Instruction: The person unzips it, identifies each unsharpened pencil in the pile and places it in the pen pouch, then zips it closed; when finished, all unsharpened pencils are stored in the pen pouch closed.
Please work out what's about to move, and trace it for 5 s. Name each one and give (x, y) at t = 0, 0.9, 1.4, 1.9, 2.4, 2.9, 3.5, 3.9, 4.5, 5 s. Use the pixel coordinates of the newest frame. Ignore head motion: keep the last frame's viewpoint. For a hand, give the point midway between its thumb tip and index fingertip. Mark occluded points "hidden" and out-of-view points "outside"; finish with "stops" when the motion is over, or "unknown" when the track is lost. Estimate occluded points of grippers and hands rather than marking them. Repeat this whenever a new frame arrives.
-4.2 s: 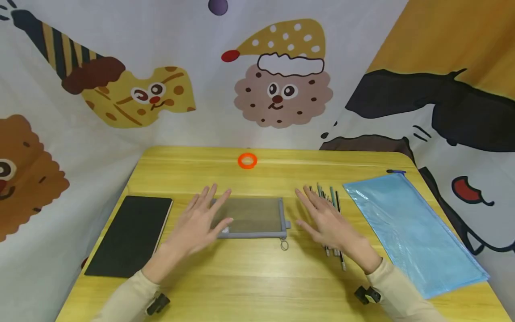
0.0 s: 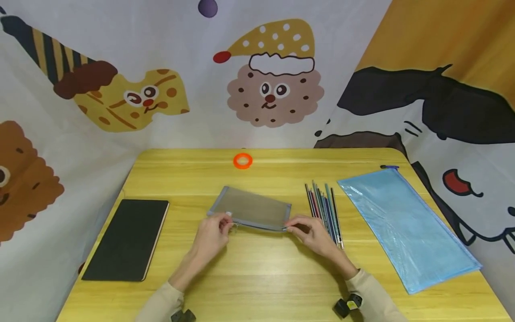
gray mesh pen pouch: (251, 209) (251, 212) (253, 214) (254, 215) (254, 217) (251, 220) (243, 226) (233, 224) (224, 219) (223, 216)
left hand: (232, 227) (203, 227) (215, 223) (253, 232) (255, 234) (255, 237) (252, 236) (245, 228) (232, 215) (230, 211)
right hand: (288, 231) (291, 227) (293, 228) (294, 228) (295, 228) (292, 225) (292, 219) (304, 208) (333, 204) (343, 213)

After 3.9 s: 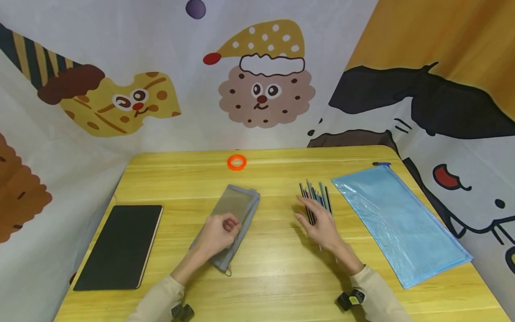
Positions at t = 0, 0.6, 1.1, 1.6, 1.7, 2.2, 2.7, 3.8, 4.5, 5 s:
gray mesh pen pouch: (228, 226) (219, 221) (217, 219) (216, 219) (215, 219) (216, 219) (218, 220) (225, 218) (233, 219) (235, 223)
black unsharpened pencil: (331, 212) (331, 212) (332, 214) (334, 213) (334, 213) (334, 214) (333, 208) (275, 207) (253, 209) (248, 215)
left hand: (240, 229) (227, 218) (225, 213) (223, 214) (223, 213) (223, 214) (225, 215) (233, 209) (241, 209) (243, 211)
right hand: (299, 207) (327, 203) (338, 211) (337, 213) (338, 213) (338, 213) (336, 208) (274, 205) (251, 204) (247, 205)

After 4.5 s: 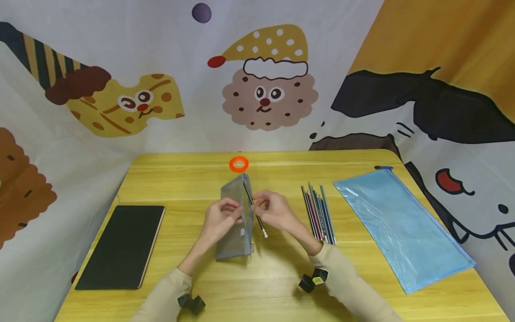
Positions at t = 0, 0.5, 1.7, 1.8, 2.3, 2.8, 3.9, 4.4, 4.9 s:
dark striped unsharpened pencil: (308, 214) (308, 214) (308, 214) (308, 214) (308, 214) (307, 216) (302, 215) (302, 217) (290, 215)
right hand: (253, 205) (249, 207) (292, 201) (300, 202) (312, 213) (311, 217) (309, 222) (304, 215) (293, 217)

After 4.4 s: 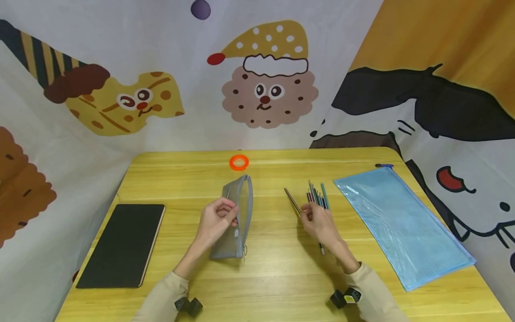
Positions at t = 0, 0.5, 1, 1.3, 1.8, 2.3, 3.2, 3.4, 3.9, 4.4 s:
dark striped unsharpened pencil: (303, 216) (291, 213) (274, 213) (264, 213) (251, 214) (249, 217) hidden hidden hidden hidden
right hand: (305, 213) (293, 215) (277, 217) (265, 217) (251, 214) (249, 213) (271, 206) (284, 202) (322, 199) (331, 204)

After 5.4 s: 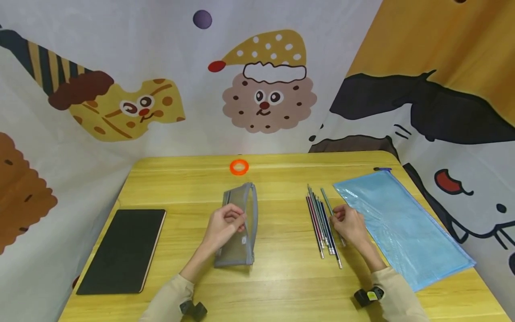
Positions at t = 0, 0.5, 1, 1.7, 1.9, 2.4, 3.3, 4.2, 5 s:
gray mesh pen pouch: (237, 227) (237, 227) (238, 227) (241, 227) stops
teal unsharpened pencil: (333, 216) (333, 212) (325, 212) (293, 211) (284, 213) (269, 223) (258, 226) hidden hidden
right hand: (336, 216) (336, 211) (326, 206) (294, 210) (286, 213) (269, 221) (259, 219) (287, 206) (321, 205)

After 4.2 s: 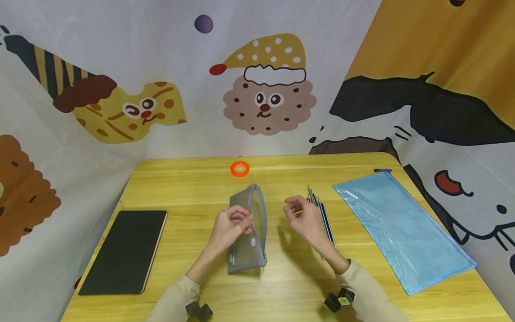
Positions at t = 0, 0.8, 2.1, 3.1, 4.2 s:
dark blue unsharpened pencil: (331, 233) (331, 233) (334, 236) (325, 221) (271, 211)
right hand: (287, 207) (321, 206) (336, 227) (328, 210) (275, 201)

